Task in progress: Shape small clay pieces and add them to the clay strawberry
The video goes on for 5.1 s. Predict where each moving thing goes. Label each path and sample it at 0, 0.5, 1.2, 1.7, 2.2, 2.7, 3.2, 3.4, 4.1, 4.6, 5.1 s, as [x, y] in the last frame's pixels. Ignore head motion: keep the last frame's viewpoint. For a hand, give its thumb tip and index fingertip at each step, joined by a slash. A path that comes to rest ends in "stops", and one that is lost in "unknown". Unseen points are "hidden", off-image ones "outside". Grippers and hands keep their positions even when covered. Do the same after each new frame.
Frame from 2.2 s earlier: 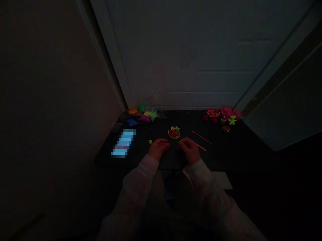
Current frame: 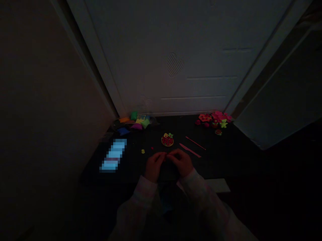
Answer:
small dark red clay piece: [167, 155] [167, 154] [168, 155] [167, 155] [167, 154] [167, 155] [166, 155] [166, 154] [166, 155] [163, 160] hidden
left hand: [165, 154]/[167, 154] [165, 154]/[167, 155] [165, 154]/[167, 156] [164, 154]/[166, 154] [164, 154]/[166, 155] [164, 154]/[166, 154] [164, 154]/[166, 155] [164, 154]/[166, 155] [164, 154]/[166, 155] [153, 148]/[163, 147] [144, 150]/[159, 141]
right hand: [168, 153]/[167, 149] [169, 152]/[167, 148] [170, 151]/[168, 146] [169, 152]/[167, 148] [168, 153]/[167, 149] [169, 152]/[168, 148] [169, 152]/[168, 149] [169, 152]/[168, 148] [169, 153]/[168, 149] [164, 159]/[162, 159] [164, 187]/[156, 171]

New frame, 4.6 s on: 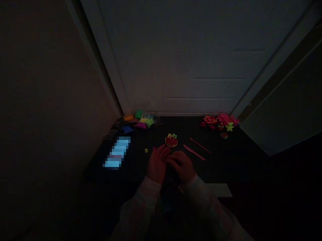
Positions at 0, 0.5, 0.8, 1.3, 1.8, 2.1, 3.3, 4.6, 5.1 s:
small dark red clay piece: [166, 160] hidden hidden hidden hidden hidden hidden [166, 179] [165, 181]
left hand: [157, 147]/[167, 147] [147, 149]/[163, 141] [145, 149]/[160, 140] [142, 149]/[158, 140] [143, 149]/[160, 139] [143, 149]/[162, 139] [148, 150]/[166, 142] [151, 154]/[170, 146] [149, 155]/[168, 147]
right hand: [167, 159]/[166, 159] [167, 188]/[160, 171] [166, 193]/[160, 176] [165, 196]/[158, 178] [166, 201]/[159, 181] [165, 205]/[158, 182] [164, 206]/[159, 179] [172, 184]/[168, 179] [169, 183]/[169, 182]

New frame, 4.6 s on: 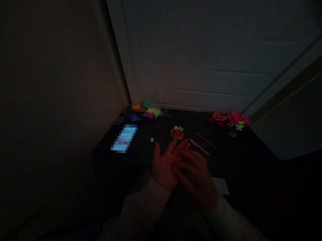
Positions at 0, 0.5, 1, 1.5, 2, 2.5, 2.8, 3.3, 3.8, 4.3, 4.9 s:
small dark red clay piece: [172, 167] [171, 168] hidden hidden hidden hidden hidden [174, 152] [170, 154] [171, 153] hidden
left hand: [159, 142]/[178, 137] [157, 142]/[176, 137] [158, 142]/[177, 136] [162, 142]/[181, 139] [161, 142]/[177, 138] [158, 139]/[171, 134] [144, 138]/[154, 133] [137, 136]/[150, 134] stops
right hand: [177, 171]/[174, 166] [175, 171]/[174, 169] [175, 189]/[169, 175] [173, 191]/[169, 174] [169, 187]/[167, 167] [172, 158]/[168, 156] [177, 151]/[176, 151] [179, 159]/[177, 149] [173, 154]/[176, 153] [174, 154]/[175, 152] [174, 164]/[173, 152]

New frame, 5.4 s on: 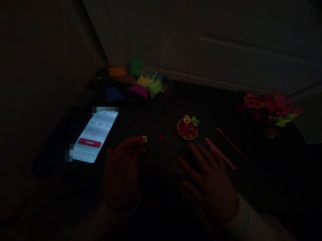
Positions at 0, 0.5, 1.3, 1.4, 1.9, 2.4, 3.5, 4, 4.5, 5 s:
left hand: [108, 144]/[135, 141] [108, 144]/[137, 140] [107, 143]/[135, 140] [106, 144]/[135, 140] [107, 144]/[136, 140] [107, 144]/[135, 139] [106, 146]/[135, 141] [108, 145]/[136, 141] [114, 145]/[139, 144] [110, 146]/[138, 144]
right hand: [178, 184]/[176, 161] [180, 184]/[176, 162] [179, 186]/[173, 163] [180, 185]/[173, 163] [179, 184]/[173, 161] [177, 186]/[173, 160] [181, 180]/[176, 157] [173, 181]/[173, 157] [178, 178]/[173, 157] [179, 178]/[174, 155]

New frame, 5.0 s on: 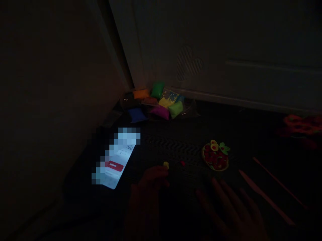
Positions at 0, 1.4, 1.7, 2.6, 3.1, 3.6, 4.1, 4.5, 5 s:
pink plastic clay knife: [265, 196] [265, 196] [265, 196] [260, 195] [233, 203] [219, 199] [217, 199] [215, 198] [223, 196]
left hand: [137, 177]/[164, 174] [137, 177]/[165, 172] [136, 177]/[164, 173] [197, 194]/[200, 195] [203, 201]/[206, 193] [195, 208]/[208, 198] [195, 207]/[208, 198] [201, 209]/[207, 198] [194, 206]/[200, 189]
right hand: [208, 219]/[202, 189] [201, 220]/[200, 184] [198, 224]/[193, 190] [269, 204]/[263, 200] [236, 202]/[233, 201] [217, 194]/[216, 194] [214, 194]/[216, 195] [213, 192]/[216, 195] [226, 195]/[221, 195]

